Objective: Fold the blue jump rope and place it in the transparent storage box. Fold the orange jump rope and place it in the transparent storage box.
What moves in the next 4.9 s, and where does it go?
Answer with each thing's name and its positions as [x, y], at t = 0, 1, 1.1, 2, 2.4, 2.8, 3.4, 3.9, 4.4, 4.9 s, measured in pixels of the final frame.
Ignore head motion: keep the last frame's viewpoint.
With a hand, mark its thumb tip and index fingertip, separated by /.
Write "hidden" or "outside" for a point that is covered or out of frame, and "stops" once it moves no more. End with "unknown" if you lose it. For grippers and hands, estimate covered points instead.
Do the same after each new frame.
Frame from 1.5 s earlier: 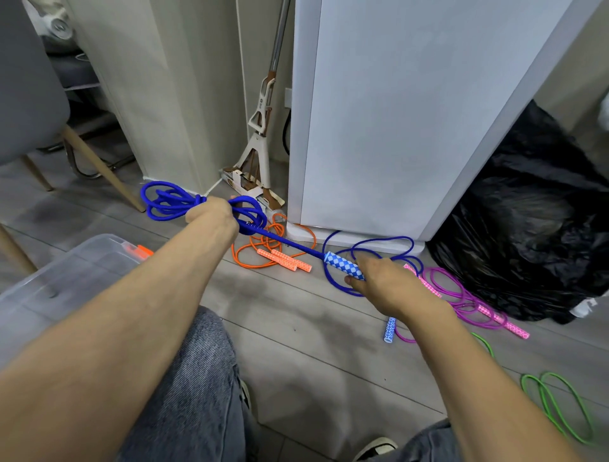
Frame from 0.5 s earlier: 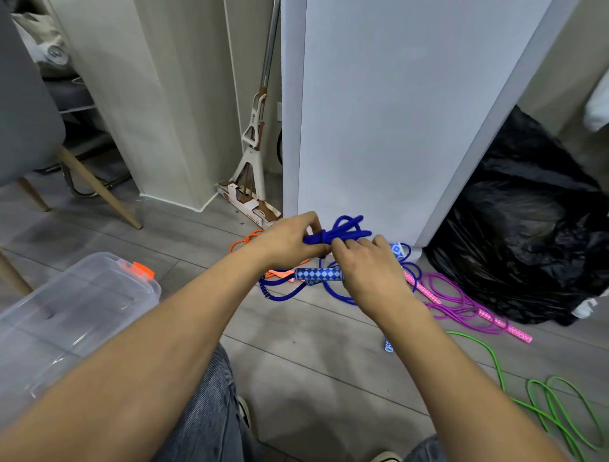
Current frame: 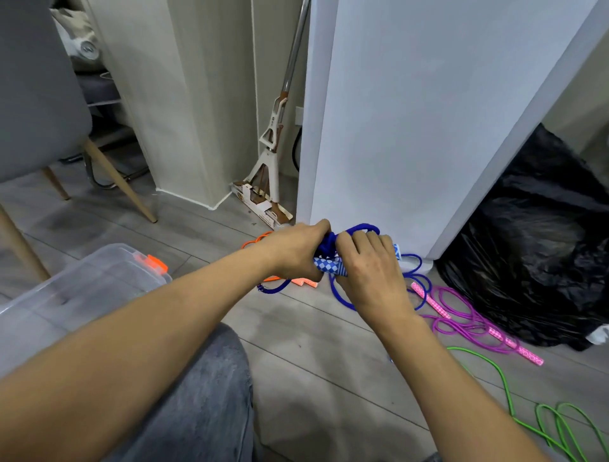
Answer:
bundled blue jump rope: [327, 253] [90, 300] [80, 306] [82, 367] [69, 374] [59, 363] stops
left hand: [320, 277]/[324, 244] [77, 310]/[81, 280] [66, 317]/[74, 289] [88, 378]/[115, 350] [67, 405]/[78, 397] [98, 332]/[103, 321] [166, 272]/[167, 252] [245, 276]/[250, 262] [262, 289]/[267, 279] [257, 293]/[261, 284]
right hand: [350, 268]/[344, 245] [103, 307]/[98, 286] [92, 312]/[89, 292] [88, 319]/[105, 316] [92, 317]/[107, 315] [104, 306]/[103, 290] [196, 260]/[197, 239] [272, 270]/[273, 253] [292, 284]/[291, 273] [299, 319]/[298, 312]

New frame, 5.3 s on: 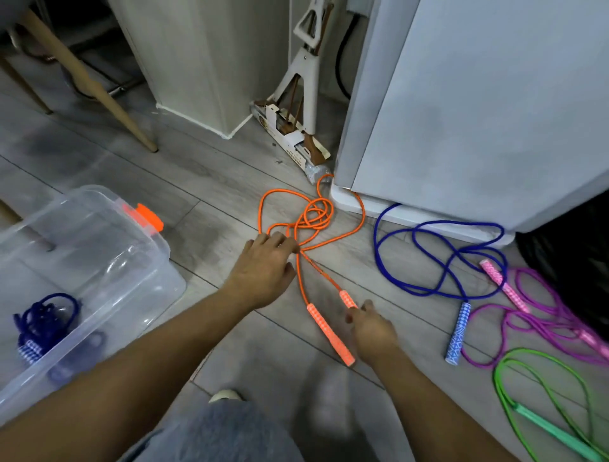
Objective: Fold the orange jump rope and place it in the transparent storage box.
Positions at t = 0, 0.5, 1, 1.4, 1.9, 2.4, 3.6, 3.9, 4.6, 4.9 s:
orange jump rope: [309, 243] [335, 292] [414, 311] [386, 295] [436, 391] [408, 328] [413, 312] [365, 296] [454, 308] [485, 302]
left hand: [287, 266]/[293, 251] [357, 276]/[372, 244] [513, 252]/[497, 249] [416, 148]/[415, 174] [527, 261]/[566, 273] [354, 130]/[354, 171] [414, 167]/[434, 172] [303, 135]/[320, 130] [476, 189]/[490, 209] [530, 225]/[533, 237]
right hand: [353, 321]/[349, 313] [421, 278]/[416, 260] outside [519, 277]/[494, 312] outside/[563, 280] outside [495, 277]/[478, 308] [524, 331]/[519, 378] outside/[589, 296] outside

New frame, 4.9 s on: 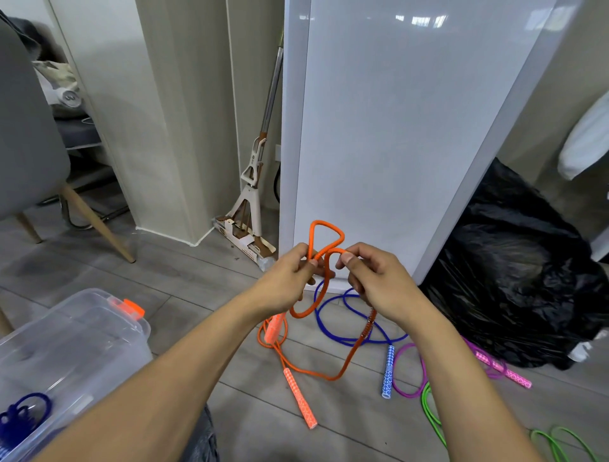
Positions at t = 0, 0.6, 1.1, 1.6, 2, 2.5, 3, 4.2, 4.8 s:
orange jump rope: [309, 291] [317, 304] [275, 297] [293, 278] [305, 275] [288, 270] [240, 266] [305, 283] [236, 258]
left hand: [315, 258]/[320, 263] [334, 276]/[336, 285] [260, 237]/[263, 245] [278, 243]/[287, 246] [303, 251]/[312, 253] [281, 246]/[289, 246] [223, 231]/[229, 228] [323, 268]/[320, 277] [221, 231]/[230, 237]
right hand: [346, 254]/[338, 267] [362, 243]/[362, 260] [357, 281]/[355, 300] [356, 257]/[339, 264] [318, 263]/[317, 268] [309, 280]/[306, 295] [347, 316]/[354, 335] [333, 267]/[328, 276] [372, 266]/[374, 292]

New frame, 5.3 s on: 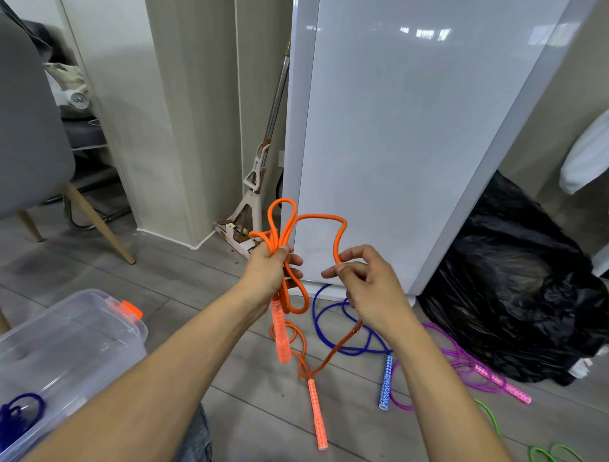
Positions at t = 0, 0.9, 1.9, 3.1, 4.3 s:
orange jump rope: [284, 267] [294, 270] [271, 255] [246, 258] [303, 271]
left hand: [284, 246]/[292, 250] [296, 252]/[303, 252] [276, 234]/[283, 233] [244, 239]/[250, 233] [311, 261]/[318, 261]
right hand: [341, 266]/[337, 260] [319, 277]/[310, 275] [353, 280]/[337, 290] [358, 307]/[354, 326] [319, 275]/[319, 273]

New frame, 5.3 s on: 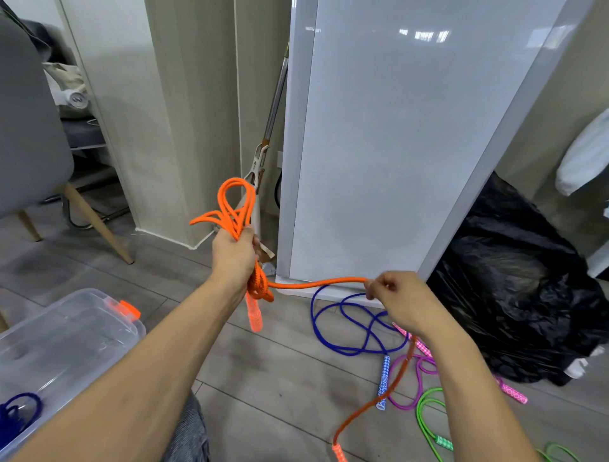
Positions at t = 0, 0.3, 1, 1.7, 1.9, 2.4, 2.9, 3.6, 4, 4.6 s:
orange jump rope: [244, 248] [278, 256] [316, 282] [257, 261] [244, 255] [289, 264] [306, 274] [271, 257] [266, 254] [291, 290]
left hand: [248, 228]/[253, 234] [288, 242]/[296, 243] [329, 274]/[330, 282] [259, 250]/[269, 253] [249, 246]/[260, 247] [293, 254]/[303, 246] [317, 265]/[321, 271] [275, 243]/[280, 246] [270, 235]/[275, 235] [303, 273]/[302, 285]
right hand: [369, 282]/[371, 302] [349, 275]/[335, 287] [340, 268]/[332, 274] [353, 287]/[360, 305] [366, 270]/[371, 296] [352, 264]/[347, 261] [317, 280]/[316, 283] [343, 290]/[342, 298] [357, 308]/[361, 328] [362, 268]/[359, 274]

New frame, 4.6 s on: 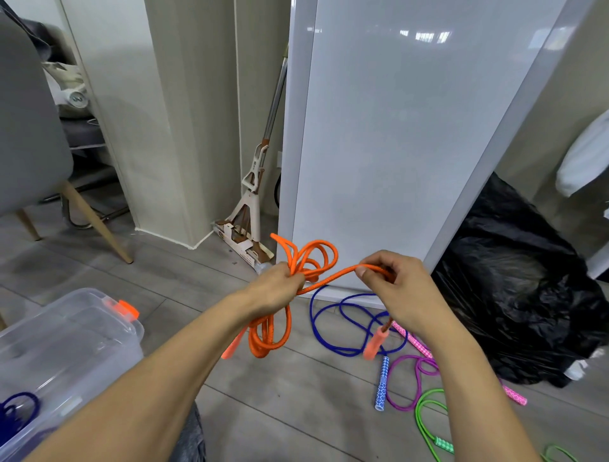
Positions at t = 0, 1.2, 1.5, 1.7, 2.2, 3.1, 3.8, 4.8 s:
orange jump rope: [288, 291] [332, 280] [304, 262] [302, 265] [340, 308] [312, 258] [301, 250] [302, 245]
left hand: [301, 273]/[299, 285] [334, 276]/[333, 267] [307, 254]/[302, 251] [307, 267]/[305, 261] [343, 305]/[349, 297] [308, 258]/[330, 253] [300, 243]/[323, 238] [294, 244]/[309, 252]
right hand: [360, 269]/[357, 274] [358, 287]/[349, 290] [331, 293]/[317, 296] [332, 297]/[318, 301] [357, 272]/[354, 278] [356, 245]/[352, 254] [337, 258]/[335, 266] [333, 253]/[331, 255]

